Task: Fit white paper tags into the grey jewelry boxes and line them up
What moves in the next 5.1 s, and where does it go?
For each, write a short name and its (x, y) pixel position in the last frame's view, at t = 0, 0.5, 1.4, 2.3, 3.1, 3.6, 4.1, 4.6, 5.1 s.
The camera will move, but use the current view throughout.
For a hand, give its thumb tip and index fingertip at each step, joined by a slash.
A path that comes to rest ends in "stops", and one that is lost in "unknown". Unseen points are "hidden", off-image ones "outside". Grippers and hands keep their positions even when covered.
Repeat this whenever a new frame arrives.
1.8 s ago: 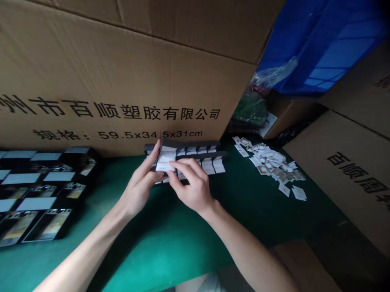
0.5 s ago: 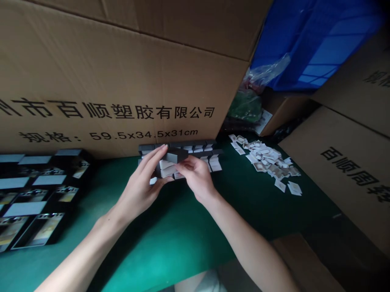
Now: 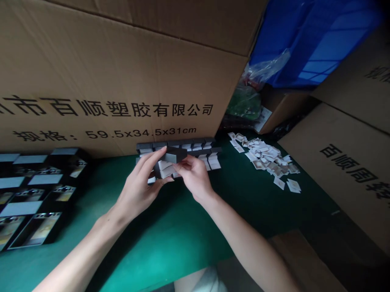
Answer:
grey jewelry box: (171, 160) (164, 153) (158, 149) (166, 158) (172, 154) (167, 154) (160, 156) (166, 156) (166, 162)
white slotted insert: (166, 169) (165, 163) (159, 159) (166, 166) (170, 160) (165, 160) (161, 164) (164, 164) (164, 171)
left hand: (170, 177)/(165, 149) (171, 175)/(153, 141) (164, 167)/(146, 135) (160, 163)/(166, 153) (170, 169)/(162, 146) (166, 168)/(161, 148) (161, 162)/(165, 156) (163, 161)/(166, 156) (162, 163)/(161, 174)
right hand: (170, 162)/(174, 164) (174, 156)/(172, 158) (171, 158)/(171, 159) (170, 160)/(174, 158) (175, 153)/(173, 152) (166, 163)/(167, 149) (164, 165)/(165, 149) (167, 160)/(166, 153) (165, 164)/(166, 163)

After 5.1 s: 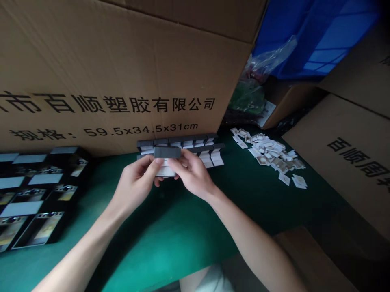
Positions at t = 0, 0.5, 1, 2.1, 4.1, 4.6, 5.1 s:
grey jewelry box: (167, 159) (164, 160) (176, 161) (223, 166) stops
white slotted insert: (166, 168) (163, 169) (175, 169) (224, 171) stops
grey jewelry box: hidden hidden hidden hidden outside outside (147, 228)
left hand: (163, 160)/(162, 172) (162, 158)/(157, 174) (171, 163)/(164, 178) (185, 187)/(172, 200) outside outside (142, 259)/(156, 243)
right hand: (166, 161)/(167, 160) (166, 160)/(164, 163) (164, 182)/(173, 169) (222, 180)/(225, 174) (188, 272)/(164, 266) (209, 218)/(204, 210) (210, 217)/(203, 214)

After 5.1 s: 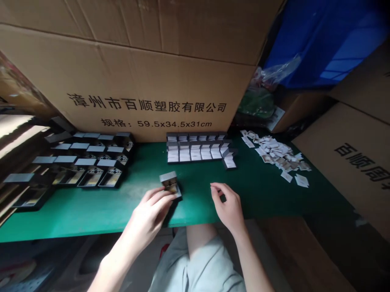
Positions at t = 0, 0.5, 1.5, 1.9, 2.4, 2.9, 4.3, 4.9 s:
grey jewelry box: (171, 187) (199, 171) (197, 170) (197, 171) stops
left hand: (167, 205)/(176, 198) (209, 173)/(196, 178) (200, 166)/(201, 155) (199, 165)/(200, 157) (195, 165)/(199, 161) (197, 167)/(199, 162) stops
right hand: (214, 188)/(210, 187) (216, 186)/(211, 186) (250, 164)/(247, 160) (244, 149)/(243, 143) (247, 150)/(249, 139) (264, 163)/(260, 155) (285, 163)/(282, 160) (272, 159)/(269, 160)

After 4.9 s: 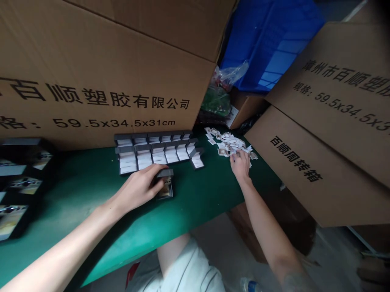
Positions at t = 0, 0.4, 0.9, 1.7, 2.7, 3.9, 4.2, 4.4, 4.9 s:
grey jewelry box: (164, 184) (164, 179) (134, 156) (140, 156) (147, 155) (147, 157) (145, 157) (143, 158) (140, 156)
white slotted insert: hidden (229, 151) (156, 150) (155, 157) (147, 155) (145, 156) (144, 157) (143, 157) (141, 156)
left hand: (163, 178)/(166, 170) (161, 172)/(162, 167) (133, 153)/(137, 143) (133, 164)/(137, 143) (153, 167)/(146, 134) (152, 160)/(147, 137) (151, 161)/(147, 139) (151, 162)/(147, 141) (148, 162)/(146, 140)
right hand: (232, 155)/(230, 156) (237, 150)/(233, 150) (164, 140)/(167, 151) (163, 151)/(164, 158) (159, 153)/(152, 153) (151, 157)/(158, 156) (152, 158)/(156, 151) (154, 158)/(154, 149) (156, 158)/(155, 149)

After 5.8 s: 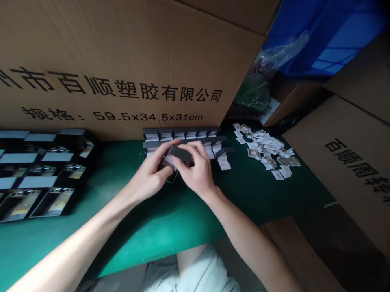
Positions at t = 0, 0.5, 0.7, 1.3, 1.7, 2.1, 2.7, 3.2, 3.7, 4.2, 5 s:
grey jewelry box: (176, 161) (176, 160) (171, 152) (174, 153) (175, 152) (174, 155) stops
white slotted insert: (171, 161) (172, 162) (174, 152) (175, 153) (175, 153) stops
left hand: (173, 166)/(180, 142) (172, 166)/(176, 136) (168, 156)/(168, 140) (165, 156)/(170, 142) (164, 155)/(172, 143) (165, 155)/(172, 147) (165, 156)/(174, 146) (164, 156)/(175, 146) (165, 159)/(179, 148) (165, 156)/(170, 146) (165, 154)/(170, 149)
right hand: (173, 155)/(175, 151) (181, 156)/(175, 145) (185, 154)/(180, 138) (186, 154)/(176, 144) (185, 154)/(176, 145) (184, 155)/(176, 150) (185, 155)/(176, 147) (184, 155)/(174, 143) (183, 156)/(174, 147) (184, 155)/(177, 143) (184, 156)/(175, 148)

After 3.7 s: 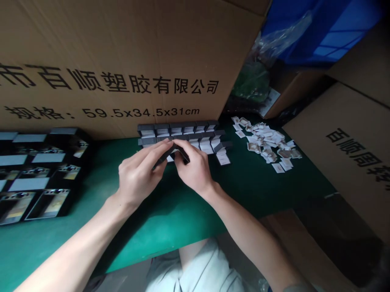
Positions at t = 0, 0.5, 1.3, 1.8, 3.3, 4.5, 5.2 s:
left hand: (160, 156)/(174, 144) (161, 153)/(165, 142) (160, 151)/(165, 145) (160, 152)/(166, 144) (160, 152)/(167, 143) (160, 153)/(167, 149) (160, 154)/(169, 144)

